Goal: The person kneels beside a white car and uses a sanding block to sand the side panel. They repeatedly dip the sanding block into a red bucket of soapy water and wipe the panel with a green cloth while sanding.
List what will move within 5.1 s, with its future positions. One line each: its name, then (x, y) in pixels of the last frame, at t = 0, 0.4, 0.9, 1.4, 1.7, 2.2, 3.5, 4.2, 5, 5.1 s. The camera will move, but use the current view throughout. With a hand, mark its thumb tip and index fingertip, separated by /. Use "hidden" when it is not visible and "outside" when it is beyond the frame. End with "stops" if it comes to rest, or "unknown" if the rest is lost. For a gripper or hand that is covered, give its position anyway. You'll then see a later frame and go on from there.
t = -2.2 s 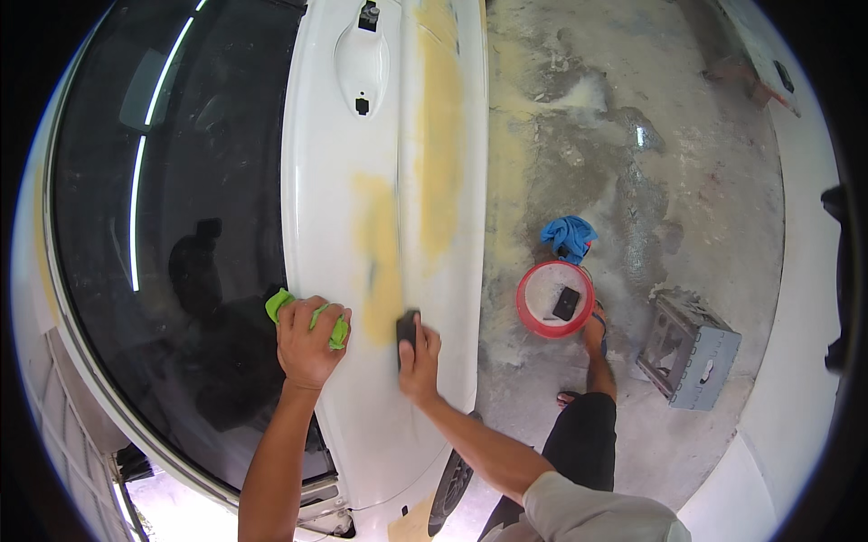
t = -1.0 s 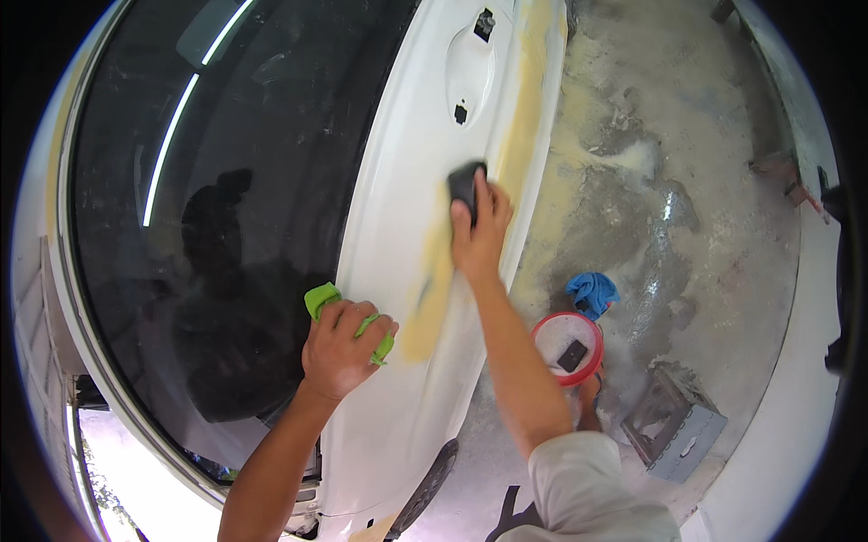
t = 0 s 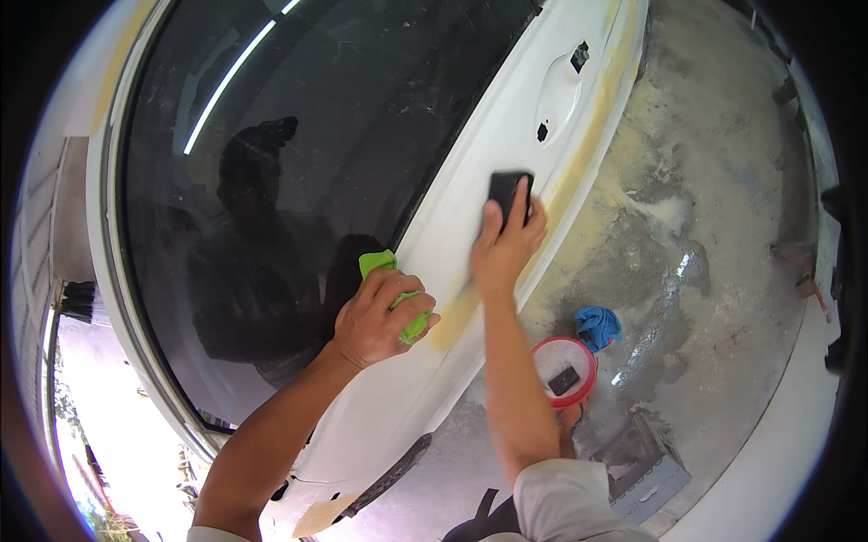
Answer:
black sanding block: (510, 198) (498, 181) (469, 233) (440, 311) (487, 232) (449, 319) (449, 314) (528, 155) (541, 148) (497, 223)
green cloth: (396, 293) (395, 293) (362, 368) (359, 365) (359, 366) (358, 369) (363, 372) (366, 374) stops
left hand: (427, 317)/(426, 303) (424, 315)/(418, 288) (383, 386)/(386, 374) (388, 383)/(387, 376) (387, 384)/(386, 377) (387, 385)/(387, 378) (397, 395)/(392, 383) stops
right hand: (471, 232)/(505, 207) (463, 226)/(494, 197) (434, 273)/(464, 245) (423, 320)/(452, 294) (446, 286)/(474, 262) (426, 337)/(456, 316) (436, 310)/(481, 284) (495, 194)/(534, 174) (509, 183)/(544, 168) (463, 246)/(510, 224)

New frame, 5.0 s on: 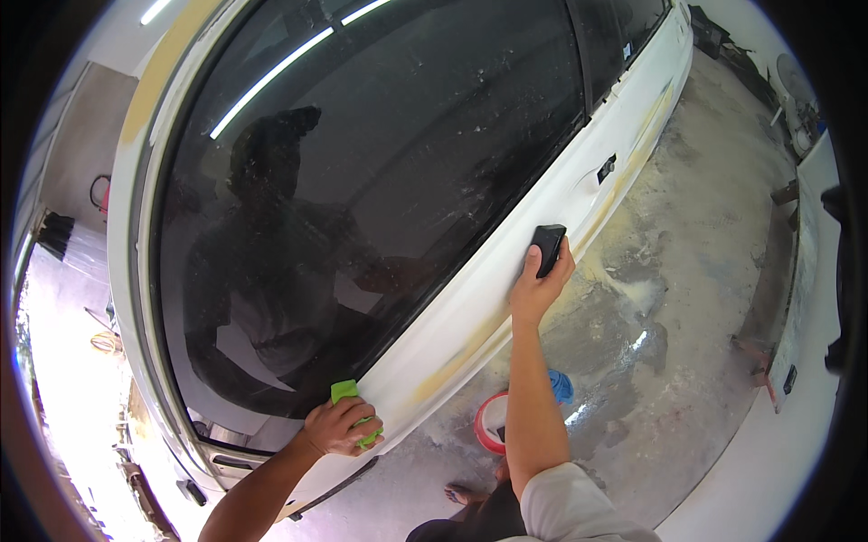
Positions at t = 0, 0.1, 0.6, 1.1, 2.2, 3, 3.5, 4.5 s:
black sanding block: (547, 249) (492, 307) (512, 272) (541, 251) (550, 248) (634, 461) (494, 367) (431, 396)
green cloth: (354, 412) (355, 412) (351, 411) (349, 413) (341, 412) (585, 195) (397, 412) (474, 294)
left hand: (378, 433)/(376, 424) (377, 435)/(374, 424) (365, 434)/(365, 421) (360, 435)/(361, 420) (357, 432)/(358, 421) (562, 228)/(578, 216) (388, 430)/(391, 426) (461, 319)/(485, 312)
right hand: (511, 275)/(544, 266) (459, 321)/(503, 308) (476, 292)/(518, 281) (502, 280)/(539, 269) (515, 271)/(550, 262) (621, 454)/(636, 452) (489, 381)/(508, 364) (431, 379)/(445, 372)

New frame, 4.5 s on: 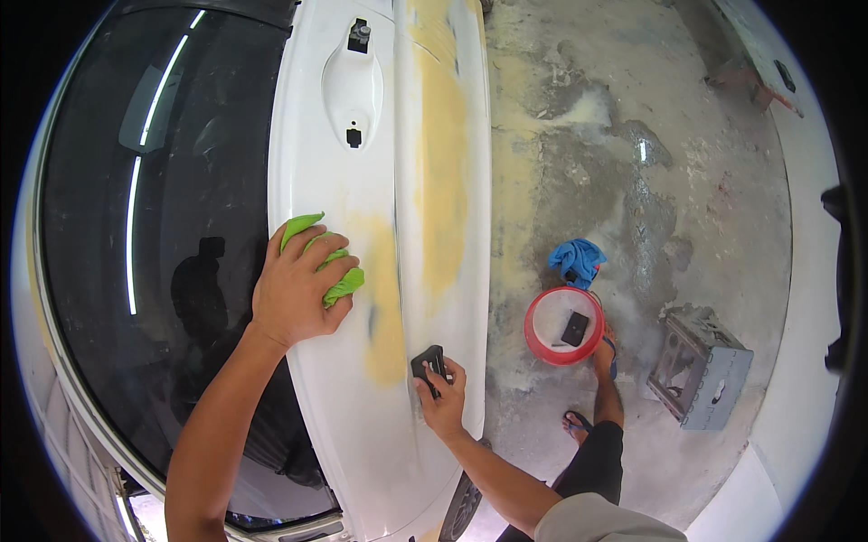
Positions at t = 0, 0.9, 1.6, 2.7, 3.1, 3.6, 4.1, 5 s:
black sanding block: (429, 370) (422, 102) (427, 125) (435, 188) (434, 245) (435, 126) (434, 148) (429, 135)
green cloth: (323, 257) (326, 287) (333, 297) (338, 286) (342, 286) (350, 284) (344, 288) (342, 299)
left hand: (337, 289)/(349, 264) (345, 325)/(355, 286) (353, 334)/(360, 295) (355, 320)/(362, 286) (362, 320)/(364, 283) (366, 326)/(371, 281) (363, 321)/(367, 284) (358, 331)/(365, 299)
right hand: (416, 354)/(424, 338) (415, 151)/(423, 138) (413, 145)/(421, 129) (423, 214)/(428, 190) (420, 242)/(434, 221) (426, 137)/(440, 122) (419, 161)/(431, 138) (415, 141)/(424, 121)

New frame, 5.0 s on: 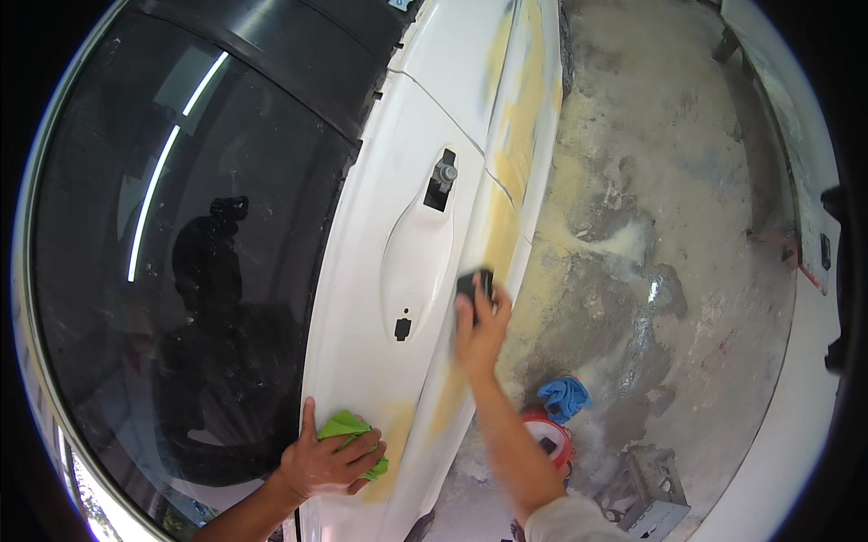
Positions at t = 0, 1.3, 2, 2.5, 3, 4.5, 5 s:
black sanding block: (475, 294) (499, 207) (501, 183) (494, 222) (501, 186) (451, 373) (421, 456)
green cloth: (353, 442) (352, 443) (357, 440) (356, 444) (353, 440) (343, 446) (335, 443)
right hand: (459, 297)/(475, 276) (488, 210)/(501, 197) (497, 187)/(505, 182) (492, 204)/(503, 199) (499, 183)/(514, 181) (432, 369)/(467, 346) (402, 449)/(438, 427)

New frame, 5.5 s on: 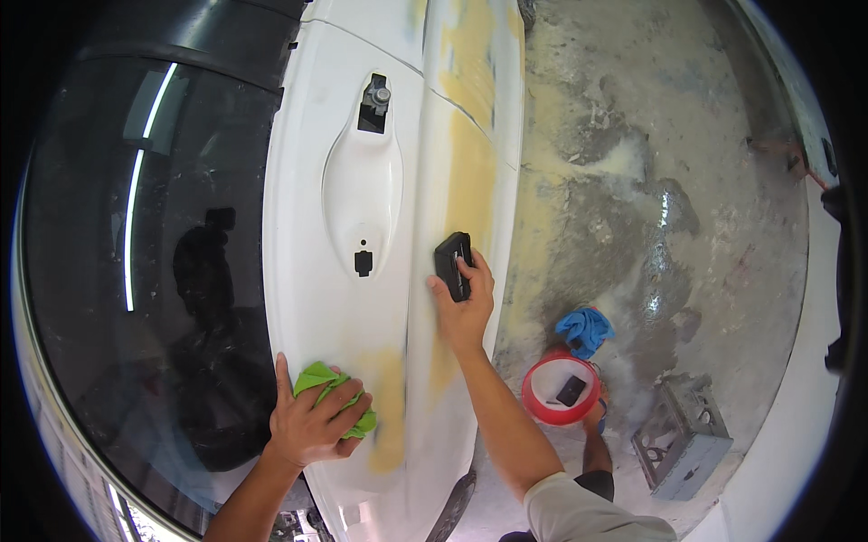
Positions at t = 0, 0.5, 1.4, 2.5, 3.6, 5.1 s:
black sanding block: (454, 266) (453, 268) (450, 272) (461, 172) (473, 174) (455, 336)
green cloth: (334, 396) (333, 393) (331, 394) (291, 317) (298, 321) (288, 329)
left hand: (352, 427)/(362, 403) (356, 426)/(364, 400) (356, 424)/(359, 401) (323, 346)/(317, 324) (329, 344)/(326, 324) (323, 349)/(317, 332)
right hand: (431, 280)/(454, 266) (444, 283)/(452, 265) (435, 292)/(455, 268) (448, 202)/(463, 192) (460, 192)/(484, 180) (441, 346)/(466, 318)

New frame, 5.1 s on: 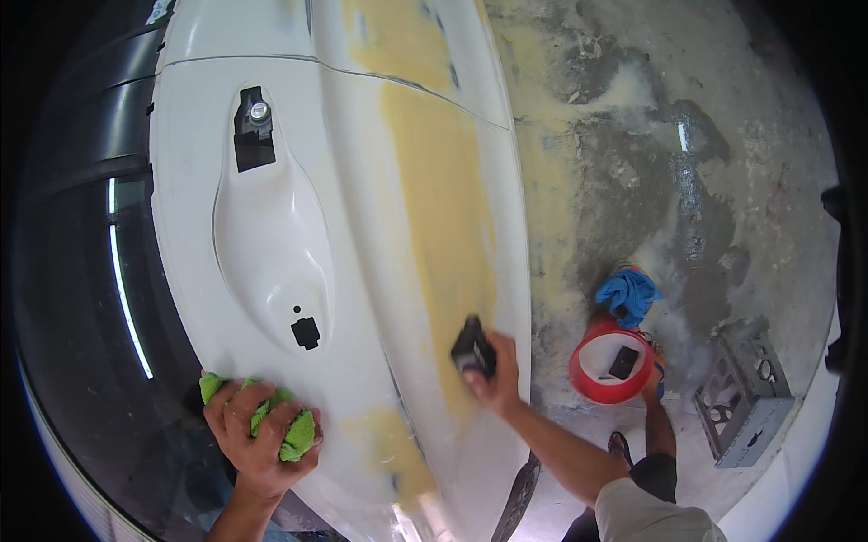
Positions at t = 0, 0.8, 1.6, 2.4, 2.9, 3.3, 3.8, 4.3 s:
black sanding block: (473, 350) (478, 324) (492, 271) (504, 293) (490, 186) (475, 120) (462, 96) (440, 165)
green cloth: (260, 413) (259, 406) (271, 410) (286, 403) (298, 400) (303, 407) stops
left hand: (306, 422)/(290, 411) (302, 417)/(288, 406) (317, 420)/(300, 408) (321, 424)/(310, 411) (323, 420)/(319, 406) (333, 427)/(325, 414) stops
right hand: (459, 365)/(484, 324) (472, 349)/(487, 313) (492, 298)/(502, 270) (497, 317)/(511, 282) (490, 215)/(498, 193) (473, 157)/(482, 148) (463, 128)/(476, 131) (412, 155)/(456, 148)

